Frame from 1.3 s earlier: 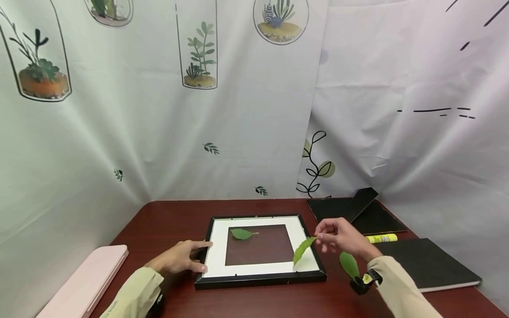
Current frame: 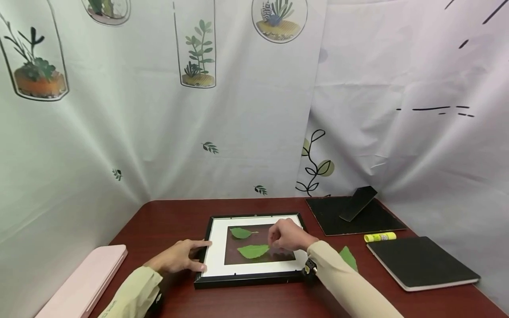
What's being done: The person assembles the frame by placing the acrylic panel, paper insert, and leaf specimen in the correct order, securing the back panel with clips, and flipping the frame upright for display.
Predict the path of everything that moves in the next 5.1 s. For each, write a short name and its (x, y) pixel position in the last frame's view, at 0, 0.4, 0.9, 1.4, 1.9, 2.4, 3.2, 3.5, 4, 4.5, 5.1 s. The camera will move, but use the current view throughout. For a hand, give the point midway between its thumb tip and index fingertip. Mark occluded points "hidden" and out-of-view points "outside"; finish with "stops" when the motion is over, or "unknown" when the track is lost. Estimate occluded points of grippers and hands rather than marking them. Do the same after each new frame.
green pointed leaf: (348, 259) (348, 259) (348, 259) (348, 259) (348, 259) (348, 259) (345, 261) (349, 263) (346, 263) (330, 255) (302, 251)
right hand: (270, 249) (261, 247) (259, 248) (258, 247) (272, 240) (327, 256) (349, 279) (354, 283) (358, 279) (347, 264) (315, 253)

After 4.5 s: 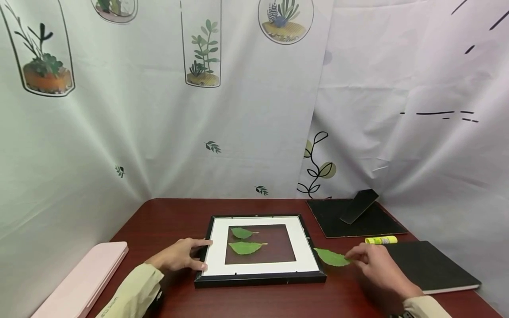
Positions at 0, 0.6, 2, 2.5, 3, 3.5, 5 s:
green pointed leaf: (332, 257) (303, 252) (271, 238) stops
right hand: (348, 267) (316, 255) (279, 250) (279, 250) (279, 251) (283, 244) (349, 213)

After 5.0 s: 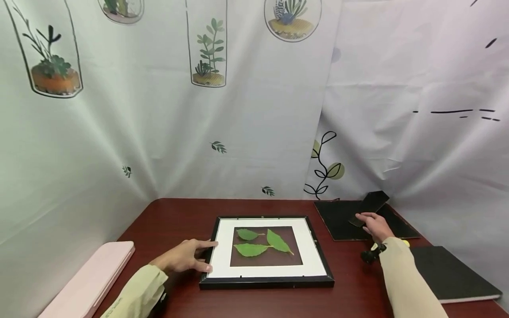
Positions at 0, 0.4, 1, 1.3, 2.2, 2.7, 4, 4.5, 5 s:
black back panel with stand: (364, 219) (361, 217) (349, 220) (350, 220) (324, 210) (288, 224) (265, 237) (268, 244) (265, 242)
left hand: (210, 262) (210, 261) (210, 261) (209, 262) (209, 259) (232, 230) (217, 235) (221, 240) (219, 244)
right hand: (359, 216) (361, 212) (345, 216) (350, 208) (326, 191) (288, 203) (302, 217) (306, 225) (301, 220)

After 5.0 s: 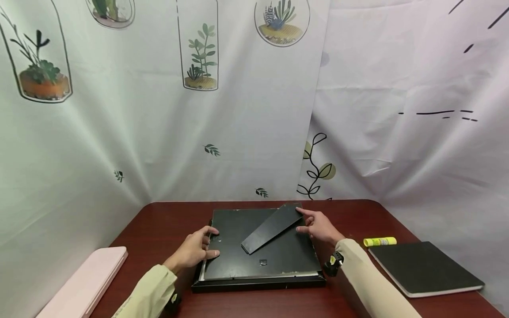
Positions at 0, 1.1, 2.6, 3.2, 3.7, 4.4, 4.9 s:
left hand: (214, 247) (200, 254) (221, 263) (223, 260) stops
right hand: (294, 220) (292, 230) (289, 248) (286, 254) (286, 254) (285, 256) (283, 259)

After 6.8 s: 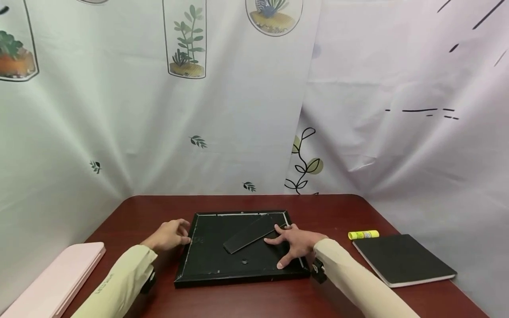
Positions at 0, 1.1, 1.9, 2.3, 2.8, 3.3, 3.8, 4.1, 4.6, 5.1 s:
left hand: (184, 235) (188, 231) (190, 229) (192, 230) (187, 230) (191, 227) (200, 219) (206, 220) (207, 224) (207, 226)
right hand: (268, 258) (269, 257) (270, 257) (270, 256) (262, 222) (258, 221) stops

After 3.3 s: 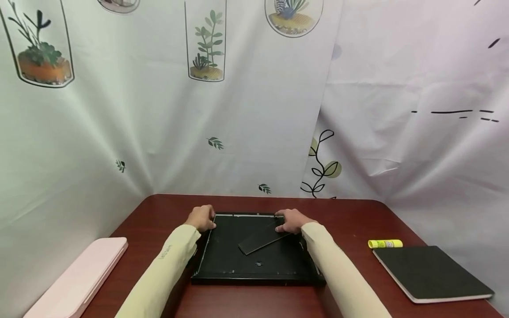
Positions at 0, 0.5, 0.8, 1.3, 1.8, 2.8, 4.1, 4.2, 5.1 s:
left hand: (207, 226) (216, 219) (221, 220) (223, 224) (223, 226) (206, 247) (210, 265) (210, 265) (204, 262)
right hand: (273, 224) (272, 225) (272, 225) (271, 227) (272, 227) (274, 225) (309, 257) (310, 258) (313, 263)

